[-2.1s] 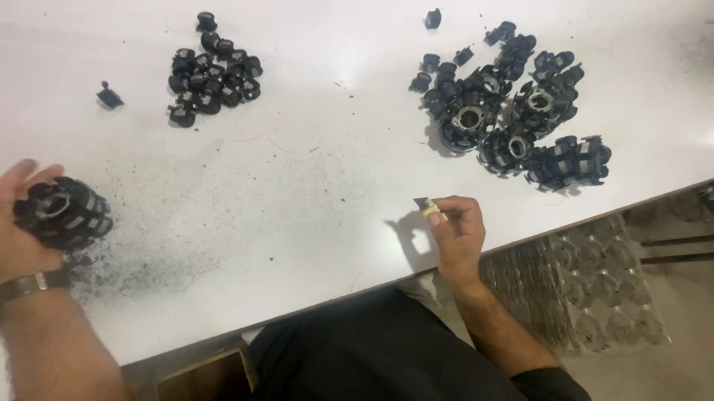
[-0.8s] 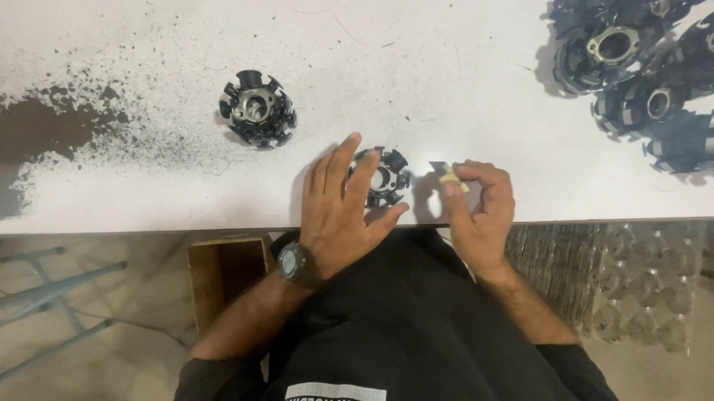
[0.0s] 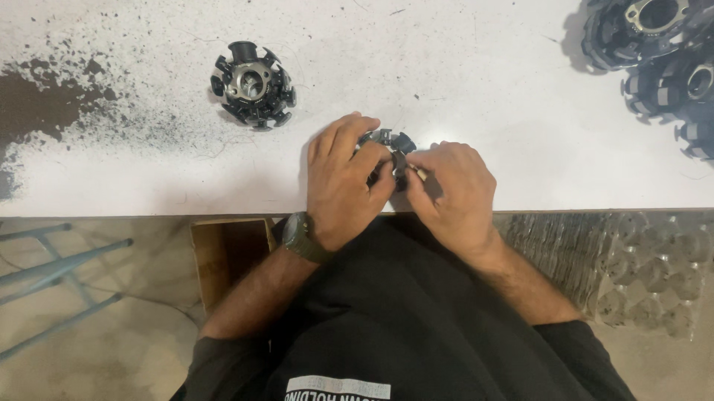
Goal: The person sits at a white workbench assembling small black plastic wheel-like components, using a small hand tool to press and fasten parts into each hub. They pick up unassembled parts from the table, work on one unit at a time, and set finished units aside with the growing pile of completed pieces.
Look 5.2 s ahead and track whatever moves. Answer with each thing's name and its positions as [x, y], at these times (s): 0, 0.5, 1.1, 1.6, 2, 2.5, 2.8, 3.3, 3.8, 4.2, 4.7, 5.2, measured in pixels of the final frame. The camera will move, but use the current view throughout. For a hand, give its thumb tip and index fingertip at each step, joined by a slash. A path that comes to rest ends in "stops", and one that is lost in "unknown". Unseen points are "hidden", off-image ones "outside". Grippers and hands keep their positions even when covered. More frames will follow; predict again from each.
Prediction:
small blade with yellow taped grip: [415, 169] [394, 186] [377, 178] [381, 159] [373, 152] [363, 163] [365, 164] [359, 161] [360, 150] [384, 135] [420, 98] [408, 122]
black spoked wheel with metal hub: [386, 159] [369, 178] [359, 172] [348, 163] [344, 163] [344, 161] [346, 162] [345, 160] [352, 151] [369, 132] [429, 64] [429, 64]
black spoked wheel with metal hub: [251, 82] [251, 82] [251, 82] [251, 82] [251, 82] [251, 82] [251, 82] [251, 82] [251, 82] [251, 82] [201, 52] [308, 132]
left hand: [386, 167]/[384, 156] [370, 177]/[365, 173] [362, 171]/[358, 164] [350, 147]/[348, 140] [339, 158]/[339, 150] [334, 150]/[333, 140] [336, 154]/[334, 145] [336, 157]/[335, 145] [344, 151]/[342, 139] [246, 102]/[240, 99] [245, 76]/[180, 4] [332, 169]/[323, 91]
right hand: [410, 171]/[415, 161] [390, 186]/[391, 178] [383, 180]/[379, 172] [374, 156]/[377, 148] [366, 153]/[367, 144] [359, 165]/[360, 155] [361, 165]/[361, 155] [360, 163]/[357, 155] [362, 152]/[359, 146] [380, 132]/[380, 123] [420, 103]/[428, 93] [405, 130]/[419, 121]

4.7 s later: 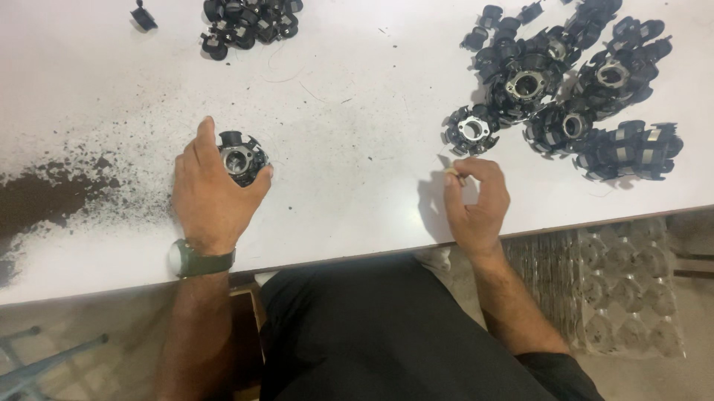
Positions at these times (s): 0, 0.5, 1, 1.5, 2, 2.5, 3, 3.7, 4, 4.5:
small blade with yellow taped grip: [452, 170] [443, 194] [382, 224] [380, 228] [380, 230] [374, 235] [364, 224] [376, 186] [364, 184] [376, 191]
black spoked wheel with metal hub: [238, 160] [351, 223] [351, 224] [352, 222] [350, 225] [349, 230] [350, 221] [343, 226] [342, 228] [341, 238]
left hand: [270, 174]/[207, 118] [370, 254]/[354, 178] [359, 228]/[351, 216] [360, 229]/[355, 222] [354, 225]/[349, 221] [352, 229]/[346, 223] [351, 222]/[346, 217] [359, 253]/[337, 179] [356, 256]/[333, 186] [341, 226]/[340, 213]
right hand: [452, 175]/[460, 166] [441, 203]/[455, 193] [381, 227]/[384, 219] [375, 229]/[376, 220] [375, 232]/[376, 223] [370, 235]/[371, 226] [368, 230]/[367, 219] [367, 211]/[373, 197] [357, 210]/[361, 203] [350, 233]/[364, 205]

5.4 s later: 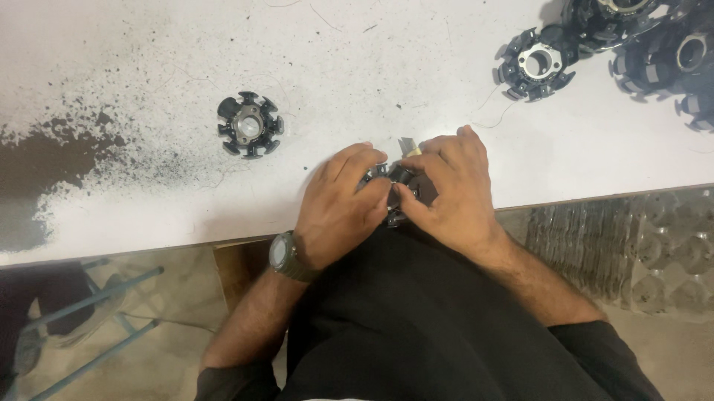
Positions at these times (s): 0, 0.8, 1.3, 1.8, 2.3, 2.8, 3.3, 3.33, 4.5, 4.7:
small blade with yellow taped grip: [411, 149] [409, 208] [412, 205] [402, 210] [412, 208] [522, 129] [542, 136] [545, 143] [408, 189] [410, 190]
black spoked wheel with metal hub: [390, 194] [382, 194] [381, 195] [370, 205] [367, 207] [481, 153] [521, 131] stops
black spoked wheel with metal hub: [250, 125] [250, 125] [250, 125] [250, 125] [250, 125] [247, 124] [368, 195] [370, 195] [378, 184] [379, 183]
left hand: [380, 192]/[380, 186] [379, 185]/[374, 177] [377, 191]/[375, 181] [376, 201]/[372, 194] [330, 199]/[326, 192] [280, 130]/[196, 89] [370, 232]/[377, 156] [373, 234]/[373, 156] [378, 189]/[370, 173] [378, 187]/[372, 176]
right hand: [403, 190]/[408, 164] [402, 206]/[409, 197] [403, 201]/[408, 196] [400, 208]/[400, 202] [408, 198]/[407, 193] [513, 135]/[526, 125] [533, 144]/[552, 132] [529, 151]/[549, 139] [404, 191]/[407, 179] [407, 192]/[407, 181]

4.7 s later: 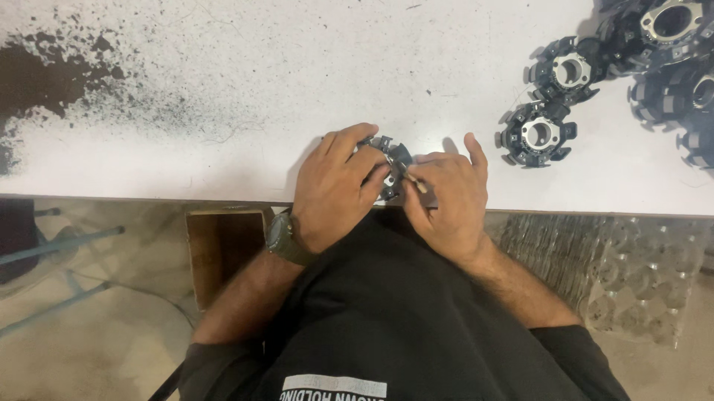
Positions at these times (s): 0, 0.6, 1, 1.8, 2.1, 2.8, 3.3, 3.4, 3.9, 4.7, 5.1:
small blade with yellow taped grip: [414, 179] [415, 179] [421, 176] [435, 165] [435, 164] [433, 161] [424, 174] [422, 173] [419, 166] [478, 156] [700, 124]
black spoked wheel with metal hub: [382, 168] [386, 168] [391, 164] [397, 167] [394, 166] [394, 168] [399, 169] [399, 168] [397, 166] [411, 157] [511, 143]
left hand: [382, 171]/[378, 158] [393, 176]/[390, 165] [389, 166]/[384, 161] [393, 159]/[389, 136] [394, 160]/[385, 143] [382, 159]/[386, 147] [390, 154]/[389, 140] [389, 155]/[388, 141] [380, 159]/[379, 147] [412, 157]/[376, 88] [525, 186]/[524, 83]
right hand: [410, 182]/[413, 170] [410, 179]/[413, 168] [415, 178]/[418, 166] [431, 165]/[438, 153] [427, 162]/[433, 151] [423, 161]/[428, 149] [417, 177]/[421, 166] [415, 176]/[419, 164] [415, 170]/[418, 159] [474, 166]/[489, 154] [695, 133]/outside

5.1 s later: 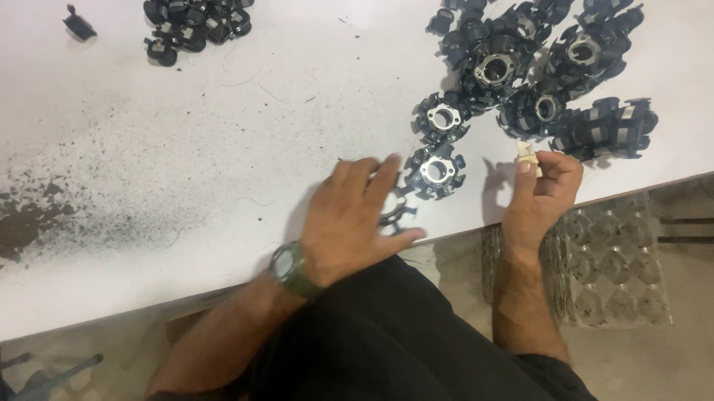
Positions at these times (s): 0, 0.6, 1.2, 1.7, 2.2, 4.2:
small blade with yellow taped grip: [528, 157] [535, 166] [644, 114] outside hidden [342, 222]
black spoked wheel with metal hub: [388, 209] [475, 137] [533, 83] [643, 37] [577, 51] [577, 51]
stack of black spoked wheels: [492, 75] [492, 75] [536, 39] outside hidden hidden
stack of black spoked wheels: [533, 111] [533, 111] [552, 100] [672, 55] hidden hidden
stack of black spoked wheels: [577, 59] [577, 59] [577, 59] [703, 3] hidden hidden
stack of black spoked wheels: [602, 129] [602, 129] [614, 116] [709, 68] hidden hidden
left hand: [414, 237]/[386, 163] [462, 168]/[452, 94] [519, 141]/[544, 71] [645, 92]/[686, 10] [439, 187]/[451, 141] outside
right hand: [527, 164]/[545, 157] [536, 174]/[555, 170] [642, 124]/[660, 119] outside unknown

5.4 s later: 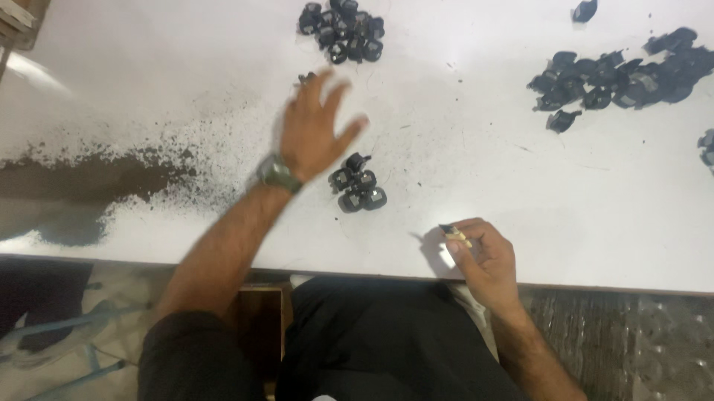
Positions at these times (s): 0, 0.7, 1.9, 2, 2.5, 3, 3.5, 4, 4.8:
small blade with yellow taped grip: [455, 235] [465, 229] [428, 271] [430, 275] [423, 273] [414, 272] [415, 267] [431, 240] [431, 245]
small black plastic bobbin: [307, 81] [407, 250] [414, 252] [414, 252] [413, 253] [410, 253] [410, 254] [413, 256] [412, 260]
left hand: [370, 118]/[349, 78] [422, 259]/[407, 237] [403, 266]/[400, 256] [404, 266]/[401, 257] [409, 268]/[408, 263] [401, 264]/[399, 259] [397, 266]/[398, 261] [397, 257]/[396, 248] [397, 261]/[393, 256]
right hand: [452, 243]/[451, 241] [457, 246]/[462, 237] [425, 277]/[434, 266] [424, 276]/[430, 267] [420, 276]/[424, 266] [420, 279]/[423, 275] [421, 272]/[417, 268] [417, 273]/[422, 247] [416, 275]/[421, 251]

